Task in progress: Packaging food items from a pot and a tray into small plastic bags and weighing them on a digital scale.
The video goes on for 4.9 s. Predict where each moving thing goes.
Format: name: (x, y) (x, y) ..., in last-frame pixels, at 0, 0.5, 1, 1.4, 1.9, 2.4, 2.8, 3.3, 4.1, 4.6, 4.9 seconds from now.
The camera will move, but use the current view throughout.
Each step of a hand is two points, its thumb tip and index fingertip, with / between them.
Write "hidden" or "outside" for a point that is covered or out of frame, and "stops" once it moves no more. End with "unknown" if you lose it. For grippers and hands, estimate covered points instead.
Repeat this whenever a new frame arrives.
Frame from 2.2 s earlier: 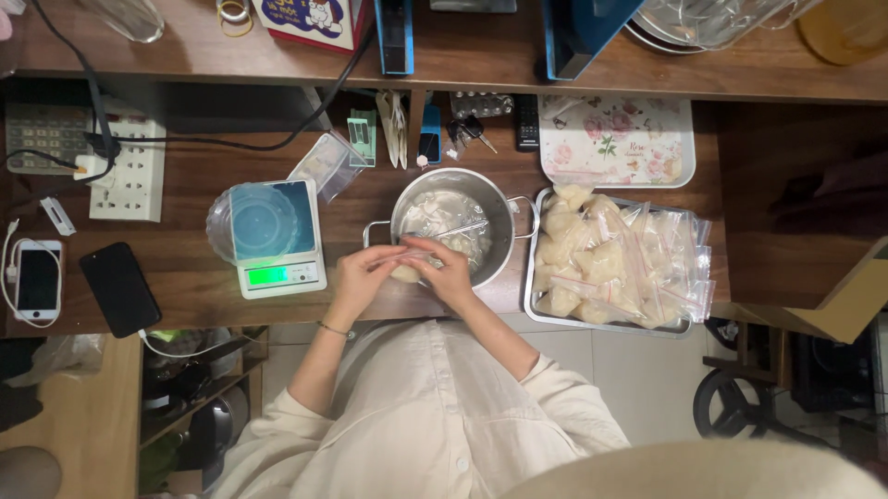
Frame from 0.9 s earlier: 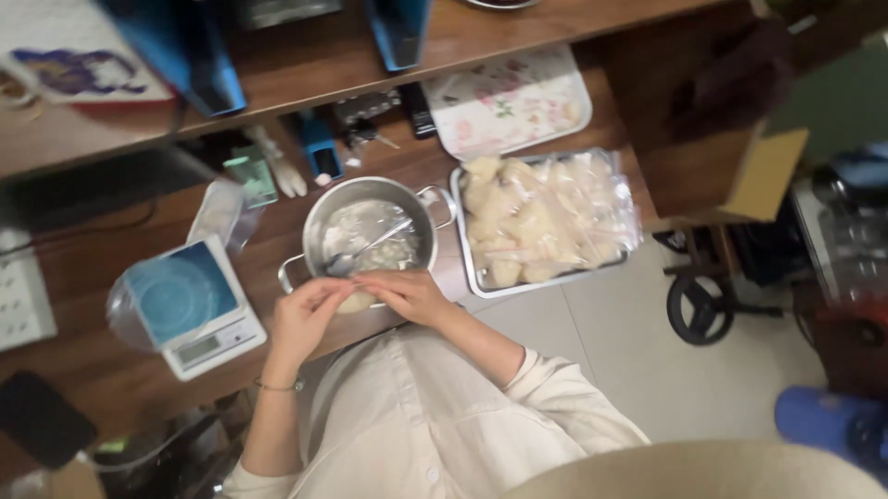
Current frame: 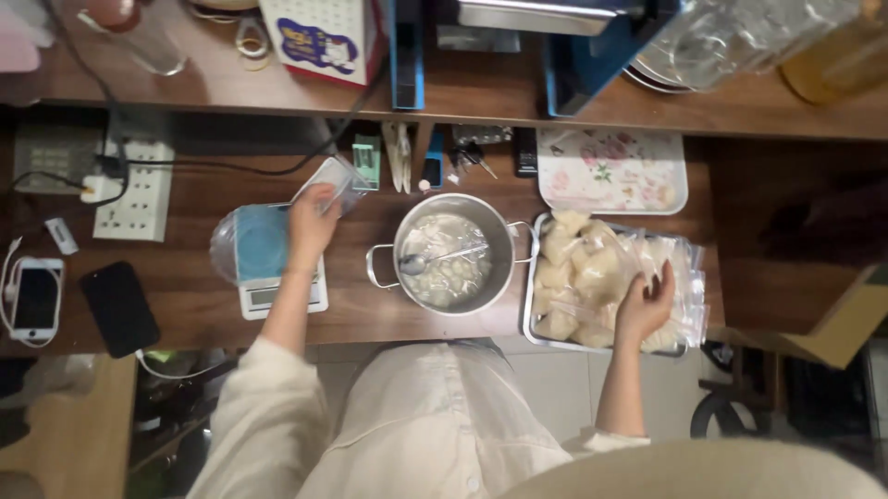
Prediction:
filled small zip bag: (619, 268) (596, 273) stops
empty clear zip bag: (341, 190) (335, 184) (347, 213) (318, 227) (309, 216) (316, 230) (348, 224) (360, 226) (369, 229) (371, 225) (373, 223)
empty clear zip bag: hidden hidden hidden hidden (346, 210) (381, 216) stops
left hand: (339, 201)/(331, 189) (348, 165)/(337, 166) (336, 225)/(327, 211) (316, 243)/(307, 230) (295, 236)/(279, 226) (326, 254)/(307, 238) (333, 250)/(322, 234) (357, 261)/(336, 236) (367, 265)/(346, 240) (365, 262)/(353, 238) (366, 263)/(356, 242)
right hand: (642, 274)/(668, 264) (644, 284)/(663, 273) (470, 265)/(468, 250) (337, 234)/(332, 230) (351, 209)/(355, 193) (350, 241)/(341, 233) (369, 243)/(358, 238) (385, 246)/(376, 241) (393, 251)/(383, 246) stops

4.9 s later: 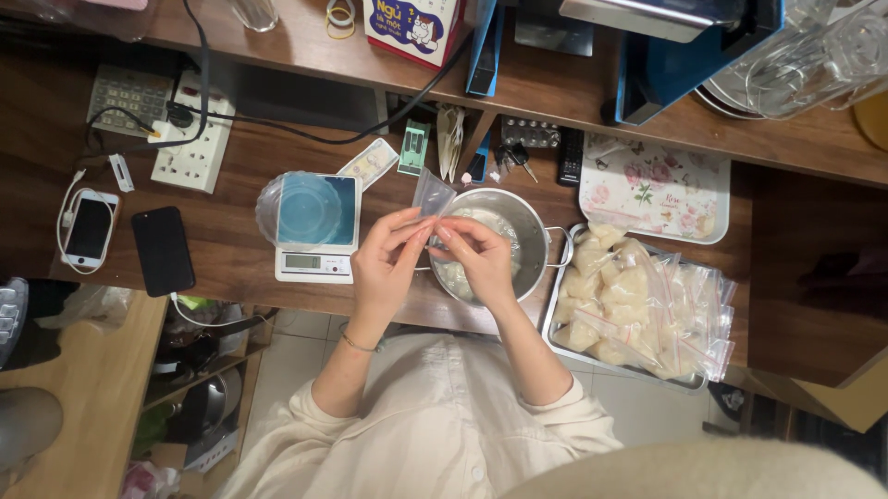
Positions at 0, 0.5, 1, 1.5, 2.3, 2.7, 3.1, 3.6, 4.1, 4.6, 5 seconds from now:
empty clear zip bag: (433, 195) (435, 195) (433, 196) (432, 195) (429, 195) (429, 195) (430, 196) (416, 201) (443, 208) (447, 224) (441, 203)
left hand: (423, 232)/(416, 210) (427, 234)/(422, 212) (426, 234)/(419, 210) (426, 238)/(419, 210) (428, 238)/(422, 215) (427, 239)/(420, 213) (424, 238)/(417, 212) (438, 250)/(433, 219) (435, 243)/(436, 220) (444, 249)/(443, 228) (424, 216)/(419, 197)

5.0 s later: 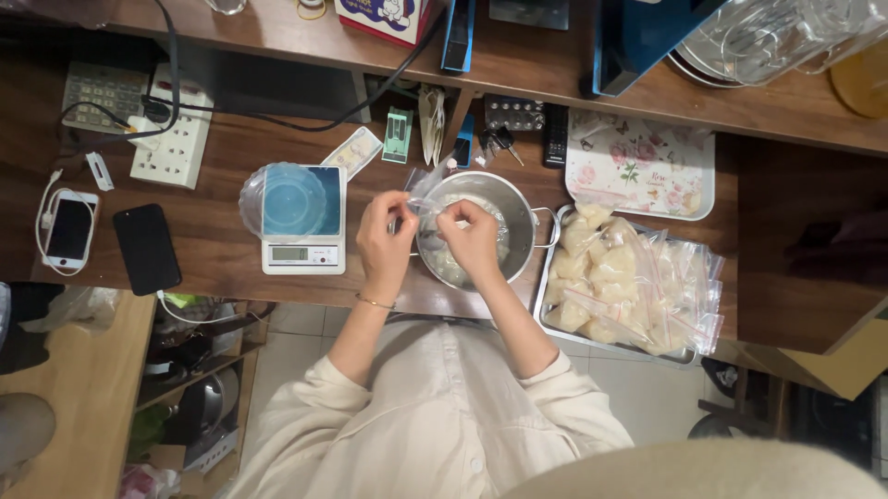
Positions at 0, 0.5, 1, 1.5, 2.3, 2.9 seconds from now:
empty clear zip bag: (426, 198) (443, 223) (393, 217) (385, 228) (392, 232) (395, 226)
metal spoon: hidden hidden (457, 222) (455, 219) (469, 210) (508, 220)
left hand: (409, 212)/(402, 193) (455, 259)/(459, 187) (424, 225)/(405, 198) (417, 242)/(391, 204) (381, 211)/(395, 216) (387, 199)/(397, 201)
right hand: (443, 215)/(444, 221) (454, 223)/(468, 227) (489, 213)/(492, 210) (487, 219)/(485, 212) (490, 220)/(496, 218) (544, 231)/(549, 230)

